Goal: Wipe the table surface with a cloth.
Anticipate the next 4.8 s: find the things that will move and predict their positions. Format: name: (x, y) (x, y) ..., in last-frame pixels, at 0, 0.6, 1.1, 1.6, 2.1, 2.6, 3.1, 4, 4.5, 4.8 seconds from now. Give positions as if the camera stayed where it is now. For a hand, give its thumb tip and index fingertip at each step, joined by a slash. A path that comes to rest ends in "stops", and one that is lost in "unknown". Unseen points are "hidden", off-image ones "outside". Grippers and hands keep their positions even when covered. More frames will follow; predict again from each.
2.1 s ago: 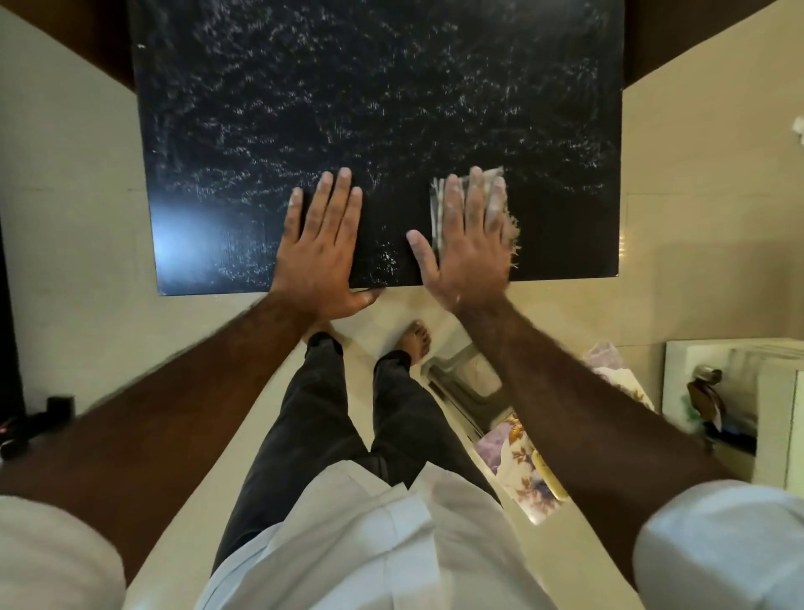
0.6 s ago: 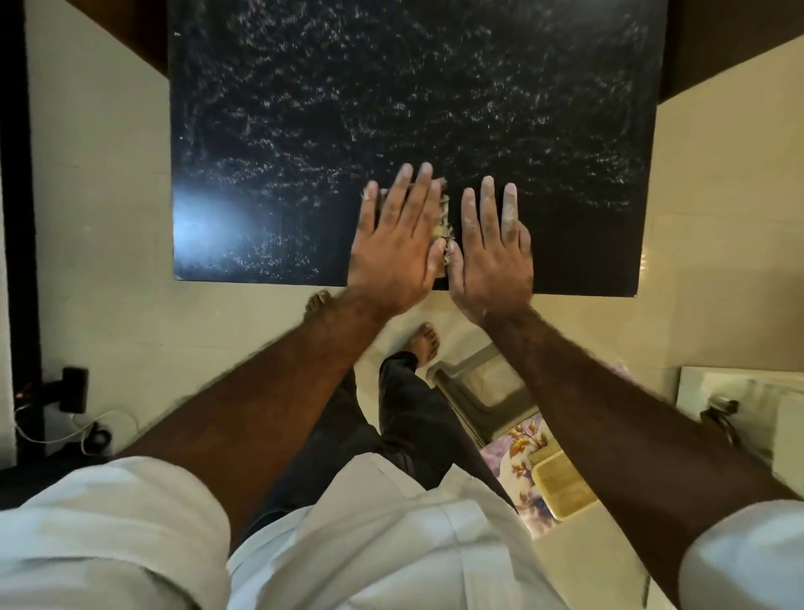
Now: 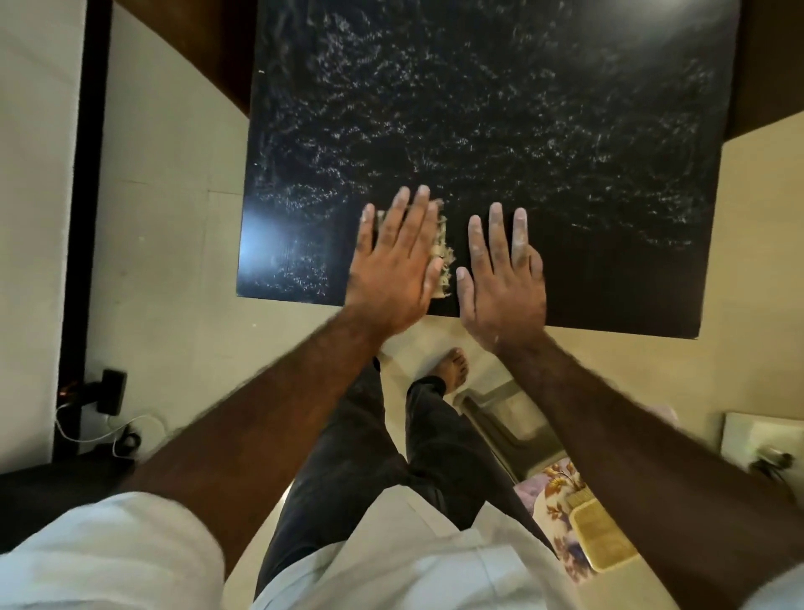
folded checkered cloth: (411, 250) (332, 234) (266, 187) (264, 214) (327, 229) (424, 207) (411, 183) (502, 247) (498, 216) (570, 200)
left hand: (438, 254)/(426, 196) (363, 238)/(344, 178) (289, 186)/(265, 132) (286, 217)/(260, 164) (355, 238)/(338, 180) (457, 217)/(449, 156) (442, 186)/(422, 129) (405, 210)/(394, 154) stops
right hand: (465, 265)/(487, 214) (439, 259)/(474, 212) (436, 255)/(475, 213) (436, 256)/(476, 212) (437, 258)/(479, 215) (469, 258)/(500, 212) (495, 267)/(525, 214) (460, 267)/(486, 212) (456, 234)/(486, 180) (525, 203)/(566, 166)

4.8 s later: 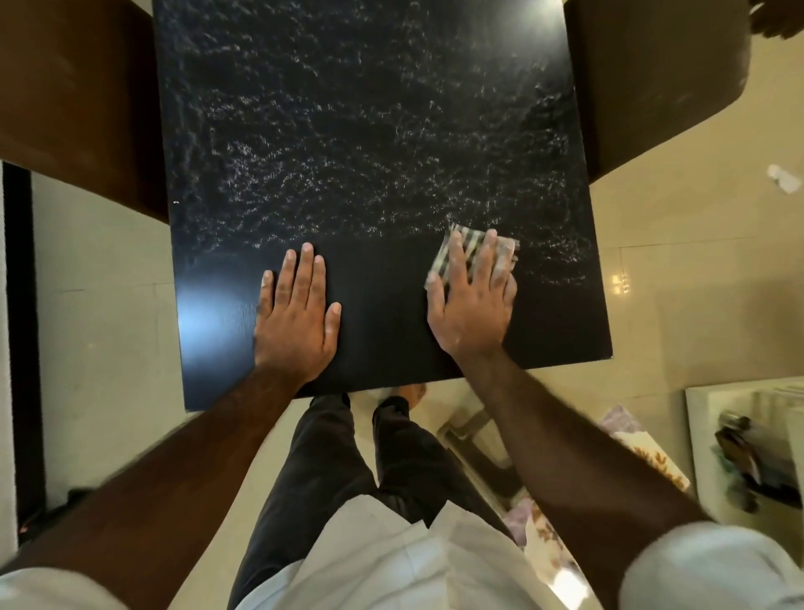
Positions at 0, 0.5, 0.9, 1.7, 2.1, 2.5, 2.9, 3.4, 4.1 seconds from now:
folded checkered cloth: (472, 267) (500, 286) (487, 276) (576, 293) (556, 242) (588, 258) (533, 258) (505, 232) (439, 249)
left hand: (334, 303)/(312, 256) (392, 296)/(376, 245) (403, 293)/(386, 241) (456, 282)/(441, 230) (456, 280)/(443, 228) (457, 280)/(442, 229) (456, 282)/(441, 229) (405, 291)/(382, 238) (402, 295)/(379, 238)
right hand: (435, 276)/(462, 237) (463, 297)/(490, 254) (444, 289)/(475, 243) (532, 294)/(576, 260) (514, 243)/(554, 209) (549, 249)/(596, 227) (492, 260)/(534, 226) (463, 231)/(506, 200) (400, 265)/(430, 219)

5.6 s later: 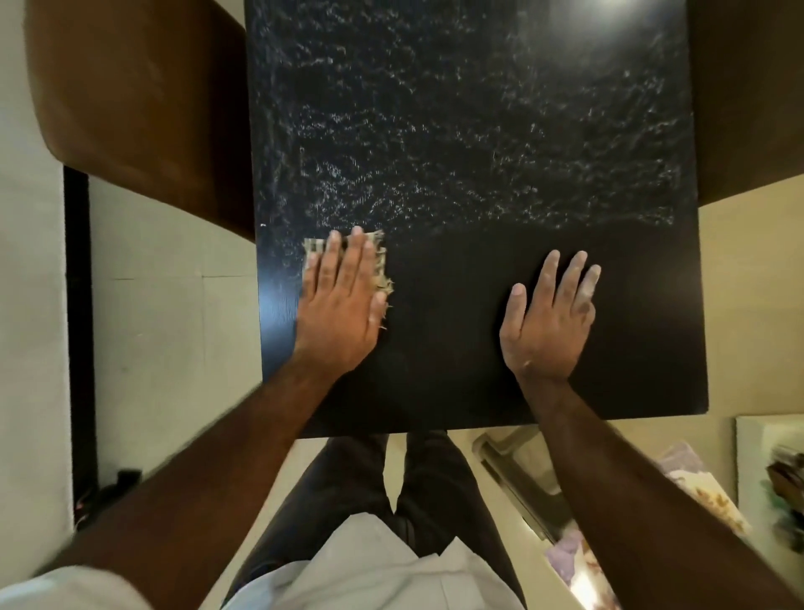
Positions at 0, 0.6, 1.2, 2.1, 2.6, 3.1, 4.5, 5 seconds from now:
folded checkered cloth: (347, 282) (319, 286) (307, 269) (271, 188) (328, 234) (409, 220) (542, 255) (503, 216)
left hand: (380, 292)/(360, 240) (352, 297)/(331, 245) (342, 278)/(320, 227) (303, 192)/(270, 146) (360, 242)/(335, 194) (441, 232)/(416, 181) (412, 260)/(382, 218) (413, 259)/(382, 216)
right hand: (526, 285)/(566, 256) (517, 284)/(558, 251) (514, 284)/(555, 252) (515, 283)/(556, 252) (516, 284)/(555, 253) (518, 286)/(557, 254) (495, 269)/(515, 221) (449, 234)/(473, 185)

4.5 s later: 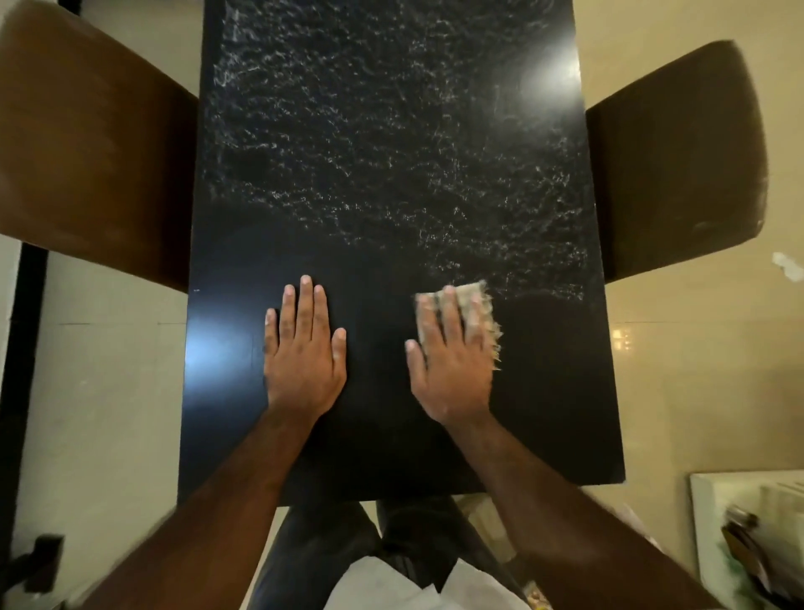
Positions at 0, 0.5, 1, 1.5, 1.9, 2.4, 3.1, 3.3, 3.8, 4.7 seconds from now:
folded checkered cloth: (457, 328) (421, 291) (493, 278) (589, 301) (548, 311) (457, 274) (366, 264) (425, 299) (296, 266) (209, 243)
left hand: (336, 329)/(310, 288) (336, 328)/(310, 287) (338, 327)/(312, 285) (338, 328)/(312, 285) (340, 327)/(313, 286) (337, 328)/(310, 286) (334, 334)/(295, 289) (274, 313)/(248, 271) (246, 301)/(210, 256) (209, 281)/(167, 240)
right hand: (415, 340)/(433, 296) (370, 306)/(394, 262) (438, 275)/(478, 241) (539, 285)/(586, 263) (494, 312)/(534, 273) (396, 280)/(438, 239) (306, 268)/(343, 229) (380, 293)/(411, 262) (236, 281)/(271, 237) (209, 254)/(240, 216)

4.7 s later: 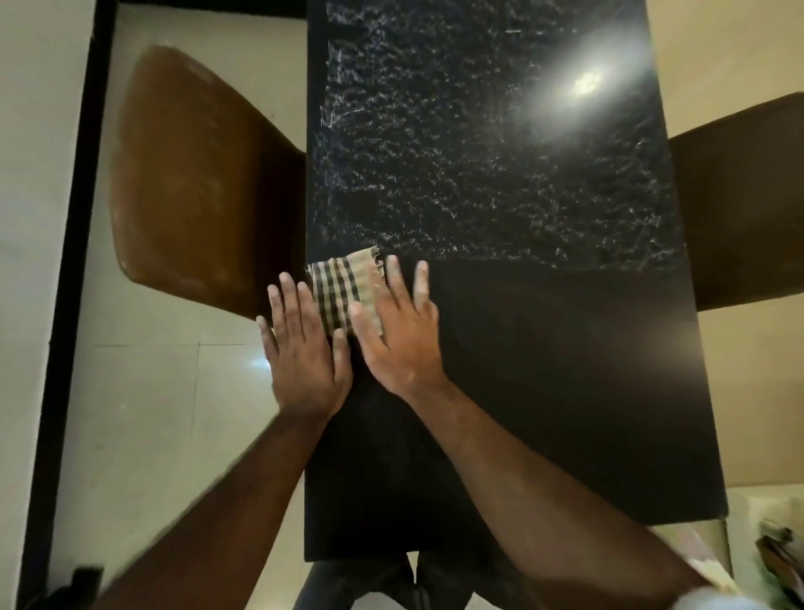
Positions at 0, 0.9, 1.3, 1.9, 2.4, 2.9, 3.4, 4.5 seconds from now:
folded checkered cloth: (349, 292) (414, 308) (351, 245) (349, 255) (395, 289) (438, 241) (405, 230) (549, 259)
left hand: (339, 327)/(298, 286) (443, 317)/(429, 268) (379, 246)/(349, 207) (371, 259)/(341, 221) (418, 295)/(395, 251) (462, 248)/(443, 200) (431, 234)/(404, 194) (563, 262)/(554, 214)
right hand: (357, 305)/(372, 263) (523, 340)/(562, 307) (554, 325)/(596, 294) (554, 326)/(597, 295) (556, 329)/(597, 296) (555, 328)/(595, 296) (556, 328)/(596, 296) (594, 326)/(620, 298)

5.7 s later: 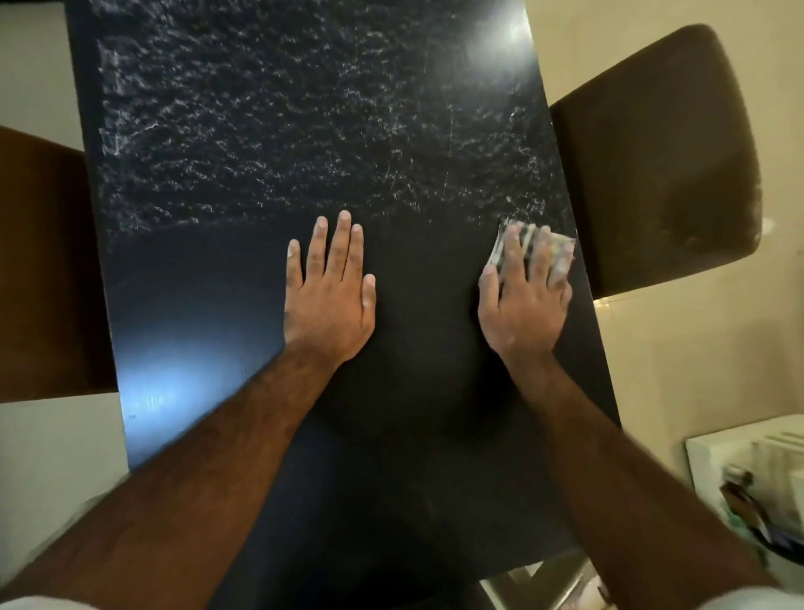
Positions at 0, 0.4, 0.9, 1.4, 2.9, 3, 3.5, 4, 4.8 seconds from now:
folded checkered cloth: (530, 265) (521, 278) (500, 253) (447, 240) (283, 255) (283, 255) (205, 223) (255, 230) (140, 263)
left hand: (367, 272)/(347, 221) (409, 271)/(391, 221) (410, 270)/(394, 220) (378, 273)/(356, 220) (245, 301)/(209, 255) (254, 292)/(219, 244) (230, 218)/(199, 171) (287, 228)/(260, 178) (169, 260)/(133, 213)
right hand: (495, 268)/(523, 230) (483, 290)/(506, 246) (462, 266)/(481, 219) (409, 254)/(423, 209) (349, 230)/(373, 190) (384, 237)/(409, 205) (384, 241)/(403, 204) (328, 251)/(340, 194) (330, 251)/(340, 194)

